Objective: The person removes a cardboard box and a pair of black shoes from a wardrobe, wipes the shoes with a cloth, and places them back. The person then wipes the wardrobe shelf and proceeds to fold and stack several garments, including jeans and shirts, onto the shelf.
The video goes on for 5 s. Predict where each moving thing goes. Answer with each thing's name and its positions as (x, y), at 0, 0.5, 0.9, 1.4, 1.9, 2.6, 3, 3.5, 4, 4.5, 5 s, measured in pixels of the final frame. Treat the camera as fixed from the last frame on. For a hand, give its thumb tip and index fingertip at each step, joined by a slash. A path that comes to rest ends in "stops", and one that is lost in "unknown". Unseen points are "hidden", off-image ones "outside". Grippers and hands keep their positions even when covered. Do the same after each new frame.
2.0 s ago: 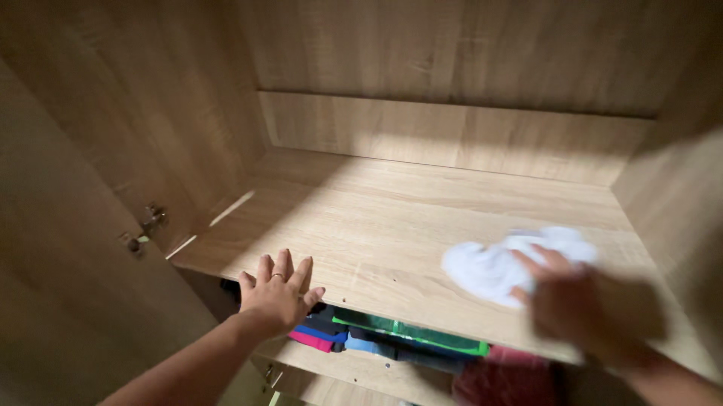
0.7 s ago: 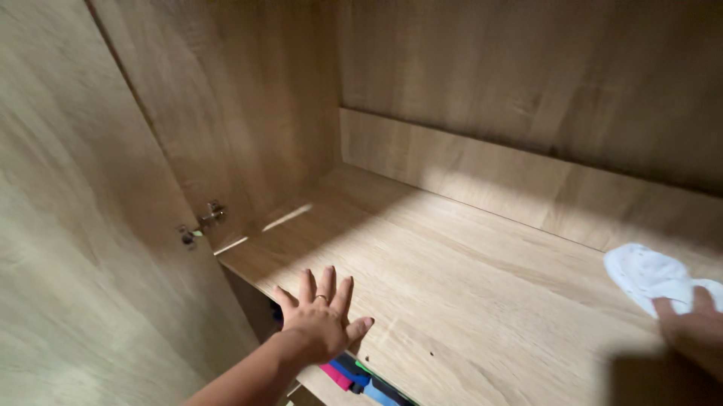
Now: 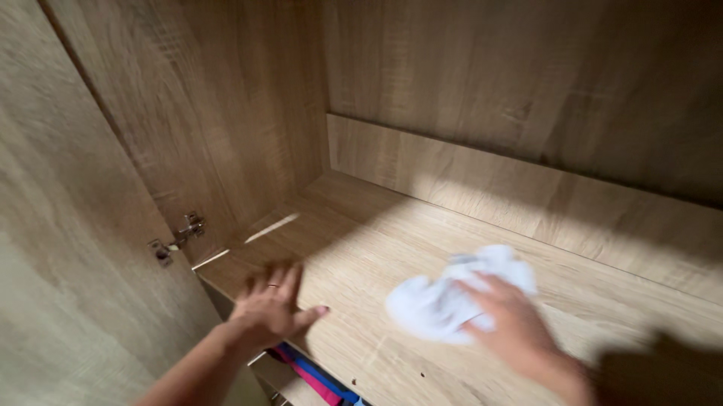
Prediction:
white wiping cloth: (458, 293) (581, 267) (373, 234) (404, 217) (271, 236) (374, 207) (488, 244) (691, 358) outside (361, 383) (274, 328)
left hand: (326, 308)/(301, 264) (296, 294)/(271, 261) (286, 291)/(269, 263) (289, 293)/(271, 263) (292, 295)/(273, 264) (287, 292)/(272, 262) (287, 292)/(274, 263) (295, 311)/(285, 287) outside/(259, 390) outside/(182, 402) (216, 384)/(203, 342)
right hand: (466, 325)/(463, 284) (557, 277)/(587, 258) (359, 258)/(365, 226) (392, 237)/(395, 211) (276, 254)/(271, 233) (377, 223)/(376, 197) (490, 265)/(496, 232) (671, 374)/(709, 350) outside outside/(354, 364) (278, 364)/(276, 310)

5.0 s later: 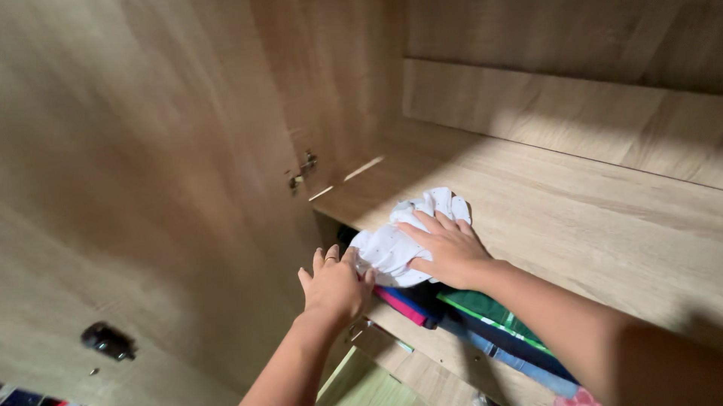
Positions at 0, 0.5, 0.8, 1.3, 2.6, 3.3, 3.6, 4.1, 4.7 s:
white wiping cloth: (407, 237) outside outside outside hidden hidden hidden outside hidden
left hand: (373, 274)/(351, 247) (429, 268)/(407, 235) (468, 305)/(443, 261) outside unknown
right hand: (415, 265)/(406, 224) (686, 282)/outside outside outside unknown

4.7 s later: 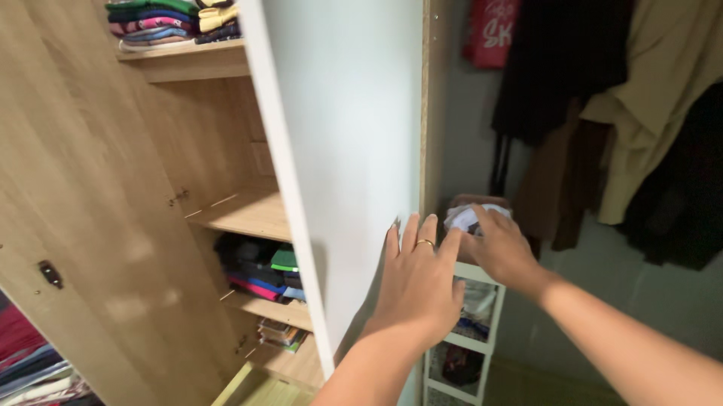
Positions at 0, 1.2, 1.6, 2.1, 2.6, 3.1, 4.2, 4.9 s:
left hand: (458, 285)/(454, 230) outside outside outside outside outside outside outside
right hand: (463, 239)/(479, 206) (66, 379)/(77, 324) (44, 360)/(63, 314) (26, 340)/(45, 298) outside outside outside outside

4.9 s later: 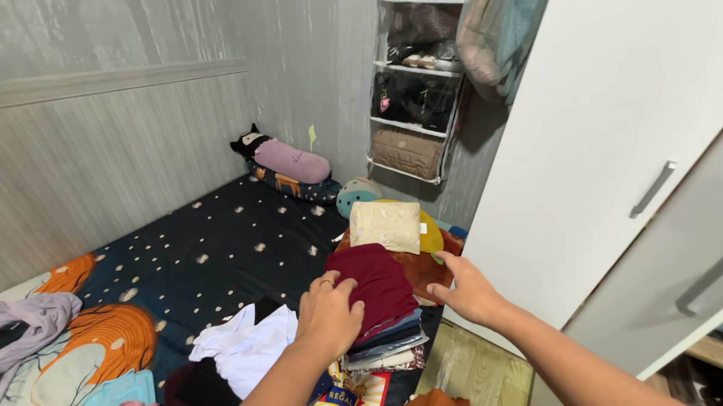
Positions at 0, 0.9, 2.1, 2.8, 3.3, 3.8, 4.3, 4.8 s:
stack of folded jeans with a plastic-wrapped pair: (386, 337) (386, 337) (386, 337) (386, 337) (384, 342) (382, 339) (384, 351) (357, 345)
stack of folded maroon garments: (373, 284) (373, 284) (373, 284) (373, 284) (371, 325) (368, 322) (362, 330) (327, 346)
left hand: (360, 305)/(352, 282) (339, 317)/(327, 297) (343, 369)/(332, 352) (345, 386)/(338, 369) (340, 390)/(338, 382) (340, 387)/(338, 385) (363, 331)/(341, 303) (344, 349)/(316, 319)
right hand: (432, 287)/(439, 251) (451, 286)/(455, 256) (418, 368)/(420, 336) (402, 350)/(401, 347) (398, 350)/(394, 350) (391, 350)/(388, 350) (389, 358)/(386, 357) (375, 334)/(376, 330)

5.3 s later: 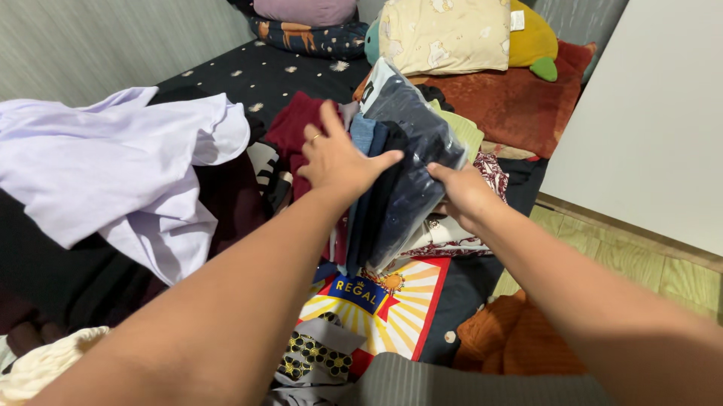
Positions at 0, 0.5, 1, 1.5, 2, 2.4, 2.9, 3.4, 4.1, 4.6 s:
stack of folded jeans with a plastic-wrapped pair: (401, 180) (402, 179) (371, 181) (388, 178) (373, 195) (388, 194) (392, 205) (377, 199) (381, 208) (390, 206)
stack of folded maroon garments: (313, 158) (297, 146) (291, 151) (297, 181) (291, 208) (276, 204) (297, 198) (300, 198) (304, 208) (294, 208)
left hand: (397, 161)/(331, 112) (375, 167)/(340, 115) (340, 168)/(332, 145) (358, 185)/(348, 167) (372, 245)/(332, 213) (390, 210)/(343, 164) (356, 190)/(339, 171) (326, 205)/(308, 188) (313, 221)/(302, 201) (321, 229)/(295, 184)
right hand: (430, 166)/(423, 161) (430, 181)/(428, 171) (398, 188)/(396, 186) (428, 170)/(423, 161) (406, 195)/(431, 155) (412, 169)/(421, 118) (379, 164)/(390, 136) (347, 192)/(376, 164) (381, 205)/(387, 172) (369, 205)/(396, 160)

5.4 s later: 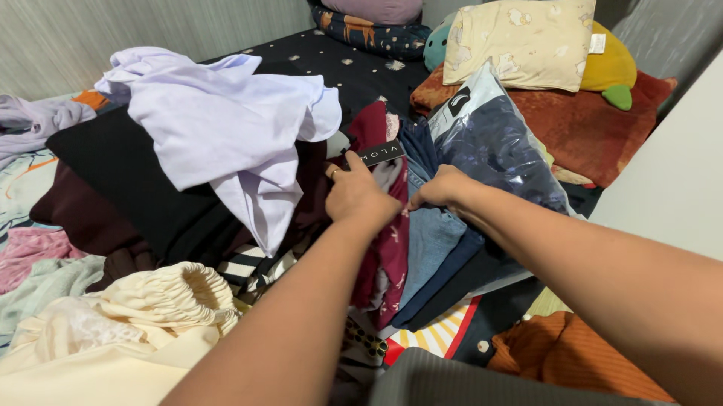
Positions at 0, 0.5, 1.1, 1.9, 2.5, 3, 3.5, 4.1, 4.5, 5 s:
stack of folded jeans with a plastic-wrapped pair: (458, 226) (457, 212) (507, 187) (464, 202) (452, 204) (449, 199) (441, 204) (547, 162) outside hidden
stack of folded maroon garments: (378, 214) (370, 222) (372, 237) (335, 243) stops
left hand: (400, 204)/(349, 149) (361, 201)/(330, 159) (350, 229)/(333, 180) (404, 219)/(386, 150) (384, 241)/(365, 177) (384, 248)/(366, 185) (369, 268)/(361, 233) (373, 247)/(359, 229) (659, 55)/outside unknown
right hand: (411, 205)/(435, 192) (441, 172)/(460, 163) (550, 178)/(544, 184) (481, 199)/(487, 178) (464, 199)/(468, 185) (459, 193)/(477, 181) (447, 189)/(469, 187) (558, 111)/(595, 79) outside unknown

